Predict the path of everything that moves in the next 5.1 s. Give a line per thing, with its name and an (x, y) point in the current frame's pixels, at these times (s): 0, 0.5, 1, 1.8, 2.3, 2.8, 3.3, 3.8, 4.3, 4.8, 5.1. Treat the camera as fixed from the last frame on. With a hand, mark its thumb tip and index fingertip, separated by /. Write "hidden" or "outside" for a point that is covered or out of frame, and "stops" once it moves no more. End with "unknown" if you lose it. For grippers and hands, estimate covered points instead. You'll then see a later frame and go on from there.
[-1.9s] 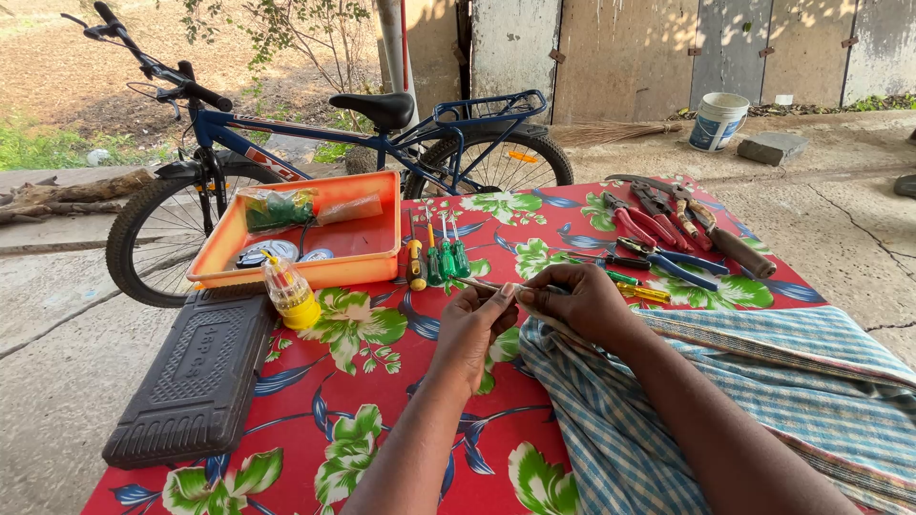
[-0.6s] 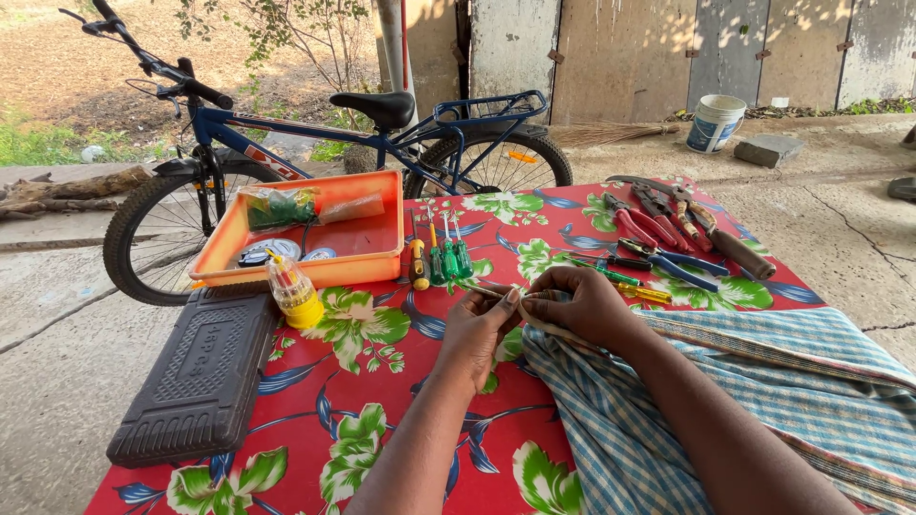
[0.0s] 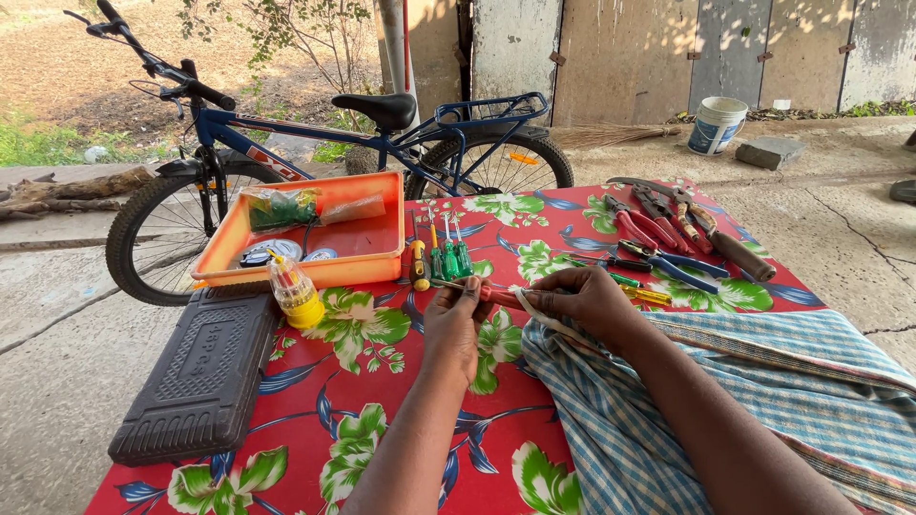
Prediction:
left hand: (472, 279)/(476, 280) (497, 285)/(497, 300) (481, 282)/(482, 295) (486, 283)/(489, 301) (488, 285)/(494, 293) (465, 281)/(471, 291) (472, 279)/(485, 291) (499, 283)/(506, 297) (491, 282)/(497, 298) (475, 278)/(483, 295) (472, 274)/(479, 294)
right hand: (533, 299)/(534, 295) (526, 312)/(529, 299) (520, 317)/(527, 307) (518, 309)/(525, 304) (516, 318)/(523, 304) (519, 327)/(520, 305) (545, 278)/(548, 273) (520, 304)/(529, 289) (542, 280)/(527, 282) (548, 277)/(549, 280) (553, 272)/(546, 273)

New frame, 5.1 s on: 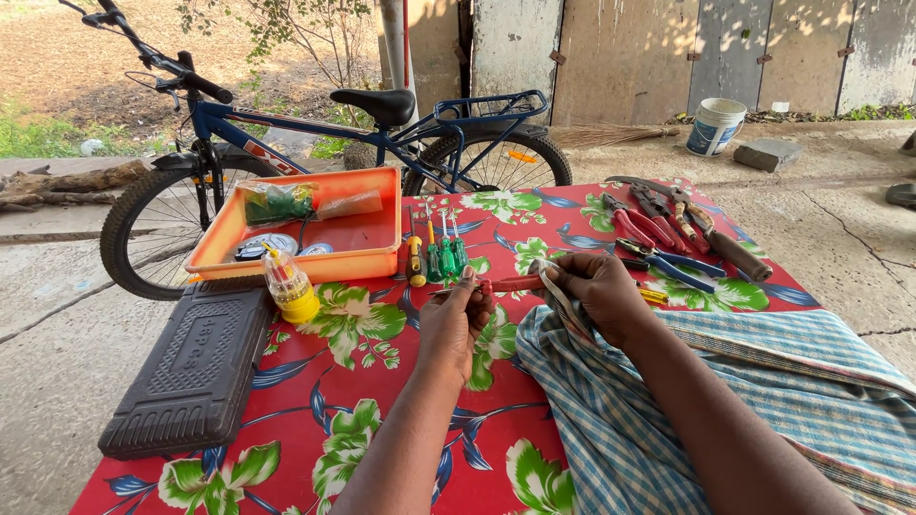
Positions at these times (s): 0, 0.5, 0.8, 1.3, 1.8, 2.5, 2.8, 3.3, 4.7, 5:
red-handled screwdriver: (491, 286) (493, 286) (486, 285) (484, 283) (489, 286) (482, 283) (484, 286) (483, 288) (507, 290) (511, 292)
left hand: (468, 271)/(475, 292) (466, 275)/(479, 288) (458, 274)/(468, 287) (454, 274)/(467, 287) (460, 275)/(472, 289) (452, 270)/(466, 287) (460, 271)/(472, 283) (462, 269)/(474, 286) (509, 284)/(496, 295) (504, 281)/(503, 295)
right hand: (549, 271)/(542, 271) (558, 265)/(552, 263) (549, 274)/(540, 275) (557, 265)/(550, 271) (555, 271)/(542, 273) (552, 270)/(543, 274) (535, 281)/(529, 278) (530, 288)/(533, 289) (545, 263)/(546, 281) (548, 258)/(554, 274)

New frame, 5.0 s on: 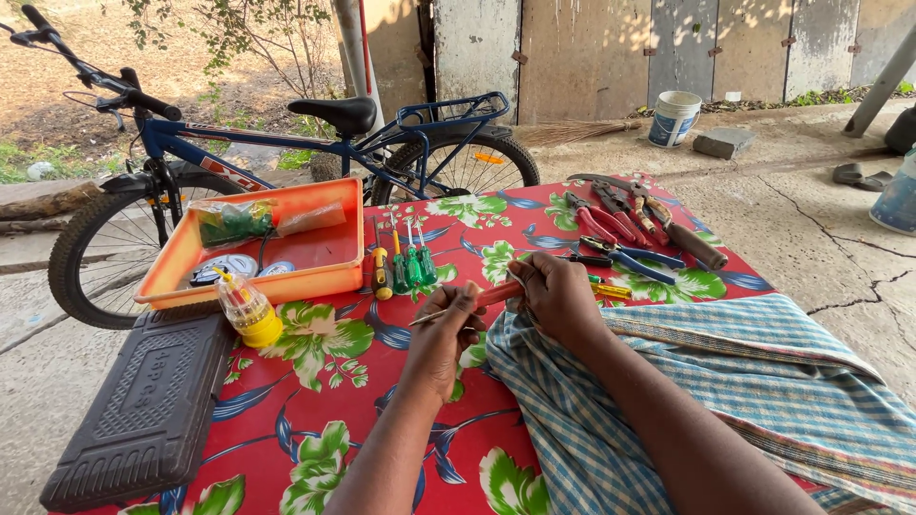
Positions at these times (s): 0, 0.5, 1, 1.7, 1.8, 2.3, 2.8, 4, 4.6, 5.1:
red-handled screwdriver: (478, 300) (475, 296) (490, 299) (473, 295) (473, 295) (450, 293) (451, 298) (433, 306) (442, 306) (445, 307)
blue and white checked cloth: (693, 399) (693, 399) (691, 397) (689, 397) (688, 397) (688, 396) (692, 396) (676, 380) stops
left hand: (469, 290)/(470, 304) (454, 283)/(455, 291) (490, 302)/(487, 297) (469, 290)/(467, 290) (471, 291)/(470, 293) (450, 284)/(450, 288) (445, 282)/(451, 295) (412, 273)/(426, 286) (393, 274)/(406, 265) (418, 275)/(433, 279)
right hand: (513, 264)/(521, 279) (518, 263)/(516, 271) (529, 257)/(542, 278) (512, 277)/(508, 272) (517, 276)/(511, 274) (519, 283)/(523, 287) (476, 325)/(494, 315) (465, 333)/(486, 335) (466, 329)/(488, 333) (471, 331)/(489, 322)

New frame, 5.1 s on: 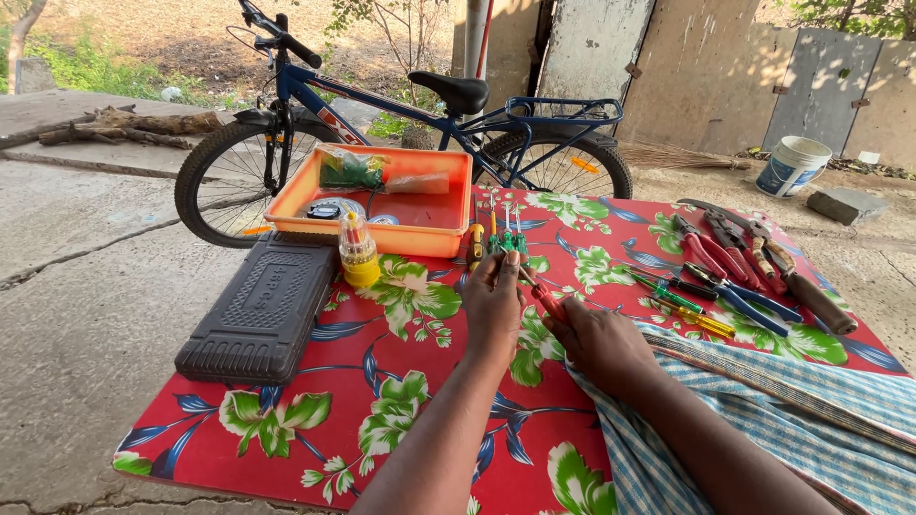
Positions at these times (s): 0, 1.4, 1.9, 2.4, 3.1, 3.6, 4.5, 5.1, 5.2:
red-handled screwdriver: (538, 290) (548, 229) (534, 240) (528, 243) (536, 241) (536, 241) (536, 241) hidden hidden
blue and white checked cloth: (744, 426) (734, 444) (734, 444) (734, 444) (734, 444) (734, 444) (734, 444) (751, 453) (752, 457)
blue-handled pliers: (741, 296) (741, 296) (741, 296) (741, 296) (741, 296) (725, 280) (645, 238) (549, 245) (546, 245)
left hand: (513, 255)/(525, 262) (428, 259)/(478, 259) (433, 251)/(478, 254) (440, 250)/(481, 255) (477, 247)/(510, 259) (533, 257)/(549, 274) (575, 280)/(575, 273) (543, 256)/(551, 263) (542, 256)/(551, 267)
right hand: (551, 321)/(568, 318) (549, 240)/(560, 262) (534, 248)/(542, 263) (532, 257)/(537, 252) (704, 266)/(715, 259) (734, 304)/(744, 295) (690, 256)/(670, 259) (600, 367)/(591, 333) (583, 376)/(573, 349)

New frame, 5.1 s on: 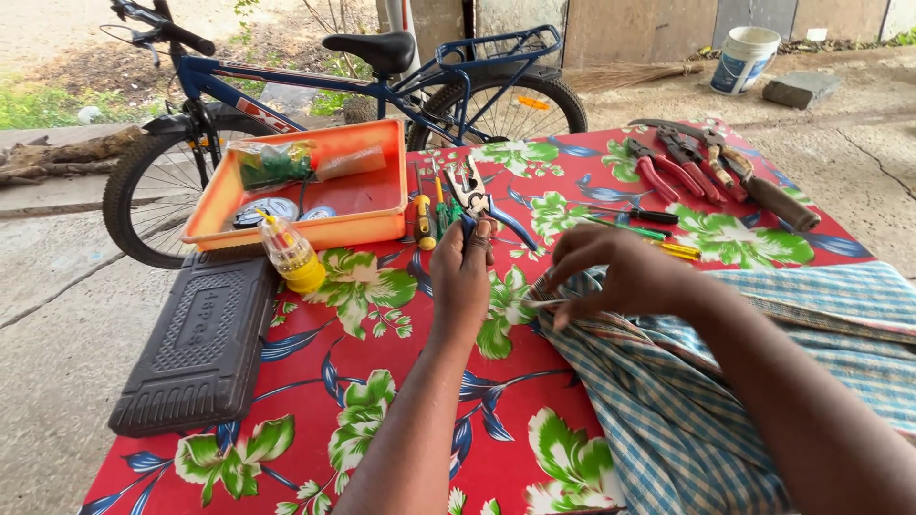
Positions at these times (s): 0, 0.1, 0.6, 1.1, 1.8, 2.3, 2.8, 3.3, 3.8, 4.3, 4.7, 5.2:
left hand: (484, 222)/(496, 228) (484, 223)/(497, 232) (484, 221)/(499, 238) (494, 223)/(505, 242) (498, 225)/(509, 241) (497, 224)/(508, 243) (491, 220)/(506, 244) (486, 222)/(497, 246) stops
right hand: (562, 326)/(548, 292) (548, 339)/(533, 313) (540, 292)/(569, 280) (563, 271)/(560, 251) (546, 288)/(523, 235) (550, 281)/(529, 213) (618, 184)/(647, 170) (684, 181)/(687, 233) (687, 240)/(712, 279) (755, 233)/(804, 255) (725, 179)/(719, 203) (668, 241)/(652, 244)

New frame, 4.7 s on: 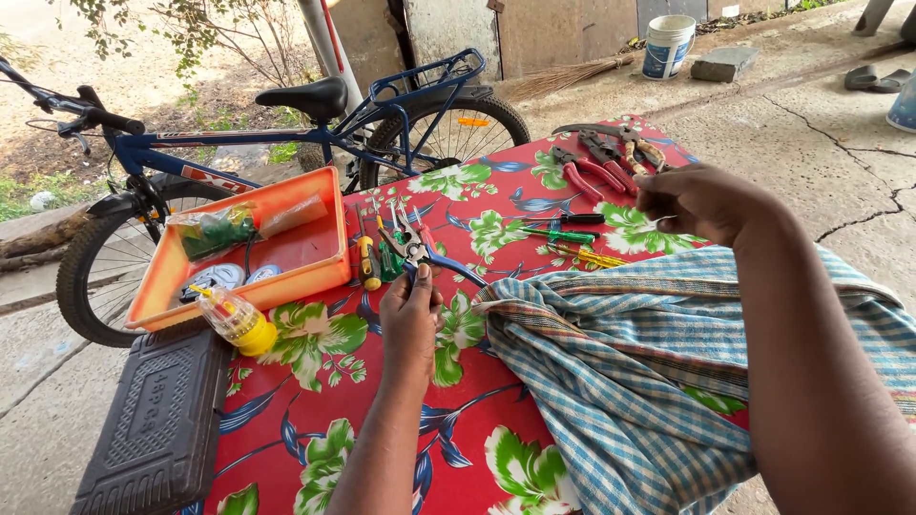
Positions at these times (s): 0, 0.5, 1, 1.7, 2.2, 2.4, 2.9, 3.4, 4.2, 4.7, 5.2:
blue and white checked cloth: (666, 372) (666, 372) (666, 366) (660, 358) (649, 362) (654, 364) (665, 362) (675, 358) (665, 360) (670, 360) (660, 363)
blue-handled pliers: (418, 256) (418, 255) (416, 254) (442, 257) (463, 267) (467, 266) (432, 255) (421, 257) (475, 271) (457, 269) (474, 276)
left hand: (423, 267)/(439, 274) (422, 266)/(439, 273) (420, 264)/(438, 273) (446, 269)/(464, 279) (467, 276)/(478, 294) (468, 278)/(473, 298) (428, 267)/(454, 275) (420, 267)/(441, 273) (474, 278)/(477, 301) (451, 270)/(467, 300) (475, 279)/(474, 298)
right hand: (643, 180)/(643, 202) (597, 248)/(586, 252) (541, 322)/(563, 318) (529, 238)/(545, 239) (491, 273)/(501, 259) (496, 274)/(503, 272) (503, 296)/(510, 288) (527, 250)/(533, 252) (511, 272)/(514, 272) (502, 322)/(507, 318) (492, 265)/(503, 260)

